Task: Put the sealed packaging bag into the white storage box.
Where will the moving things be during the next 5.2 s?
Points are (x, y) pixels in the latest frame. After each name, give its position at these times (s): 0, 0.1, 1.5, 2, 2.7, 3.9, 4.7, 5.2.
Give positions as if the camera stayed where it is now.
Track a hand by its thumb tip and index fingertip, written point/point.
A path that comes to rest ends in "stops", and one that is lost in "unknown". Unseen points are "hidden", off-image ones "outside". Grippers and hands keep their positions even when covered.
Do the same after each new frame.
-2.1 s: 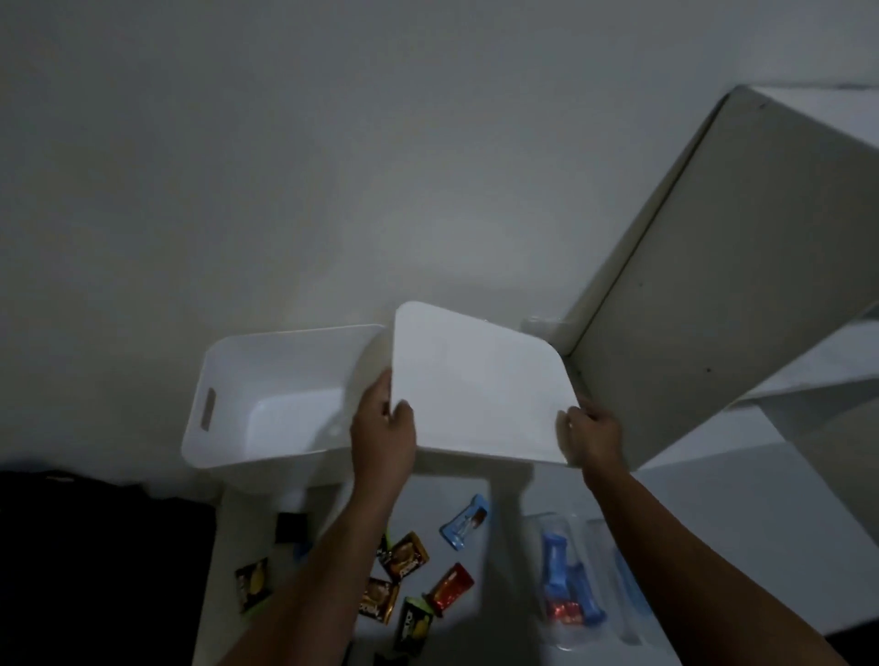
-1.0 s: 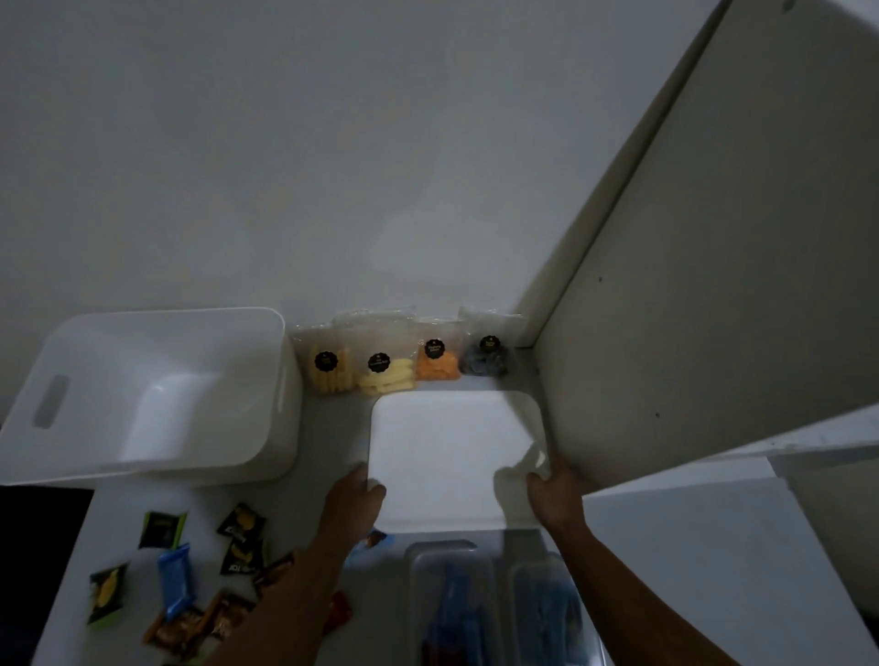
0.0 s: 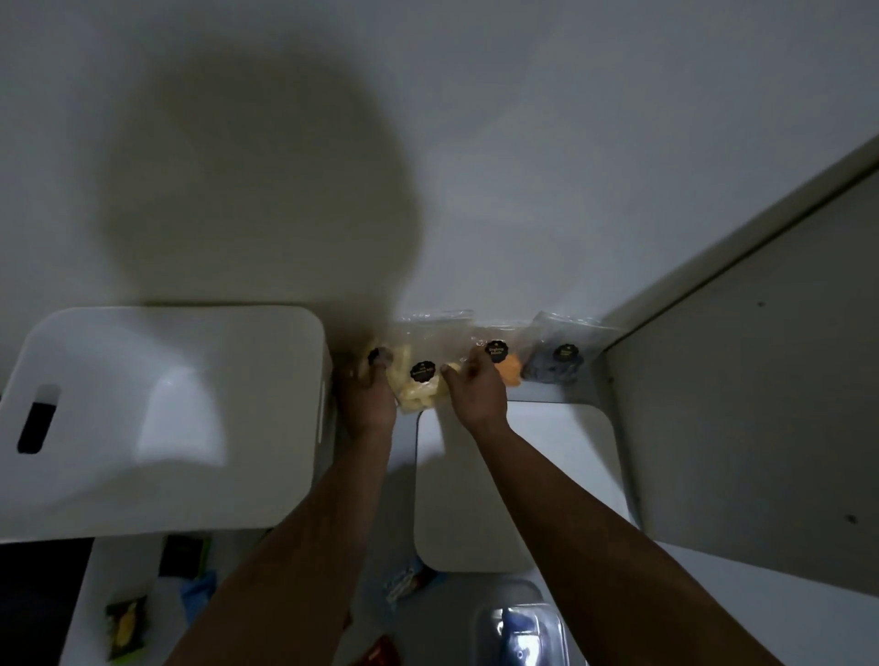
clear bag of yellow stick snacks: (382, 363) (389, 361) (164, 370) (142, 373) (157, 371) stops
clear bag of pale yellow snacks: (426, 376) (426, 378) (221, 379) (205, 387) (208, 379) stops
clear bag of orange snacks: (501, 361) (501, 361) (501, 361) (501, 361) (501, 361) (341, 298) (226, 420) (217, 409)
clear bag of dark snacks: (558, 358) (558, 358) (558, 358) (558, 358) (558, 358) (430, 277) (283, 392) (280, 389)
left hand: (379, 361)/(363, 367) (370, 370)/(370, 372) (92, 392)/(102, 392) (118, 404)/(118, 380) (453, 408)/(442, 385) (268, 300)/(267, 305) (157, 406)/(158, 378) (181, 434)/(174, 396)
right hand: (444, 368)/(460, 359) (458, 369)/(461, 362) (244, 373)/(229, 371) (199, 396)/(249, 369) (528, 392)/(527, 385) (465, 277)/(449, 275) (257, 378)/(290, 368) (291, 423)/(284, 402)

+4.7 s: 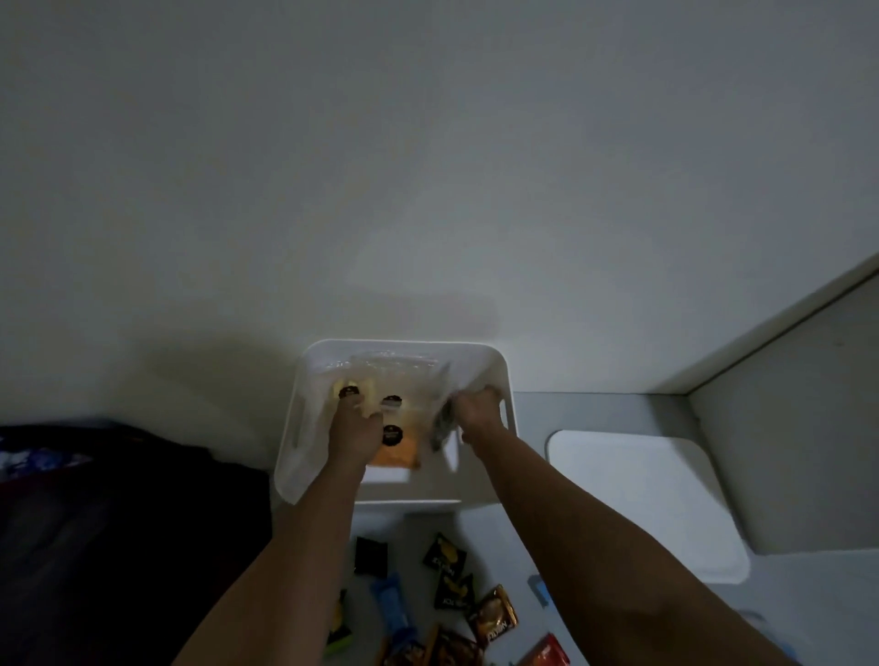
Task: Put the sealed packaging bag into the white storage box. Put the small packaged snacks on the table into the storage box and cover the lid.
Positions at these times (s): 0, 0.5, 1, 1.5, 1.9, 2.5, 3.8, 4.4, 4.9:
clear container with blue and red snacks: (648, 654) (648, 654) (648, 654) outside outside (625, 575) (449, 469) hidden hidden
clear container with light blue snacks: outside outside outside outside outside (643, 527) (455, 420) (457, 427) (457, 427)
left hand: (376, 419)/(367, 399) (452, 424)/(439, 398) (665, 665)/(638, 629) outside outside (678, 591)/(600, 532) (441, 452)/(443, 449) (416, 617)/(413, 584) outside/(396, 622)
right hand: (454, 398)/(465, 395) (533, 417)/(521, 404) (792, 635)/(801, 610) outside outside (705, 554)/(693, 522) (457, 455)/(472, 437) (572, 560)/(571, 544) outside/(533, 610)

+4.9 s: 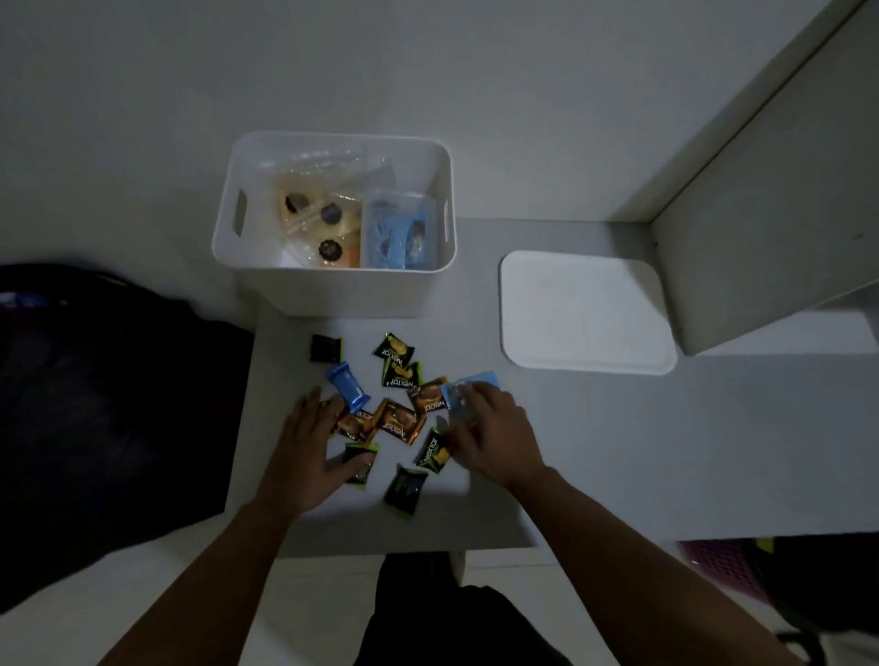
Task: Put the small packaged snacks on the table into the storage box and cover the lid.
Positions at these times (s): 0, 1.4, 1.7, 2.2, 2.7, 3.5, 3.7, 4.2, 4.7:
brown snack packet: (430, 397) (388, 421) (392, 421) (393, 423) hidden hidden hidden hidden hidden
brown snack packet: (400, 422) (386, 447) (377, 445) (396, 435) (415, 426) (415, 426) (415, 426) (415, 426) (400, 398)
light blue snack packet: (470, 389) hidden (435, 400) (408, 432) (439, 394) (332, 206) hidden hidden hidden
black and yellow snack packet: (435, 450) (405, 448) (397, 442) (408, 444) (432, 399) (305, 193) hidden hidden hidden
black and green snack packet: (358, 463) (370, 453) (364, 449) (367, 438) (370, 425) (267, 207) hidden hidden hidden
black and green snack packet: (405, 489) (408, 459) (397, 454) (394, 444) (421, 391) (319, 243) hidden hidden hidden
left hand: (371, 456)/(341, 397) (373, 456)/(367, 433) (362, 459)/(359, 435) (343, 444)/(344, 425) (375, 434)/(381, 411) (275, 214)/(269, 213) (275, 230)/(268, 222) (331, 381)/(335, 361) (365, 400)/(344, 354)
right hand: (450, 423)/(461, 386) (402, 461)/(392, 420) (386, 455)/(387, 428) (399, 447)/(403, 423) (413, 410)/(432, 397) (298, 217)/(307, 209) (304, 260)/(310, 259) (400, 317)/(391, 323) (372, 418)/(380, 352)

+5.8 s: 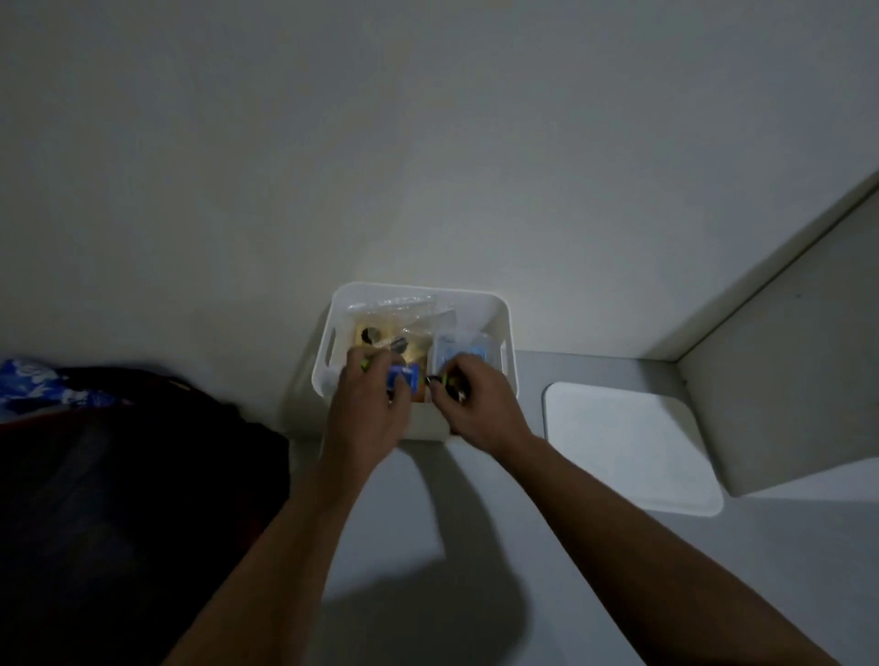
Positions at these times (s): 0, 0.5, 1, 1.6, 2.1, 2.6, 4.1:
white storage box lid: (632, 445) (632, 445) (632, 445) (630, 443) (655, 390) (461, 336) (418, 342)
blue snack packet: (404, 378) (382, 382) (365, 386) (365, 386) (365, 386) hidden hidden
left hand: (401, 378)/(401, 367) (394, 362)/(390, 336) (593, 433)/(584, 416) (591, 449)/(552, 429) (601, 368)/(584, 352) (377, 325)/(368, 305) (324, 349)/(319, 327)
right hand: (434, 384)/(447, 386) (430, 343)/(435, 331) (644, 411)/(642, 407) (685, 451)/(710, 454) (722, 417)/(730, 439) (556, 368)/(546, 359) (508, 351)/(516, 347)

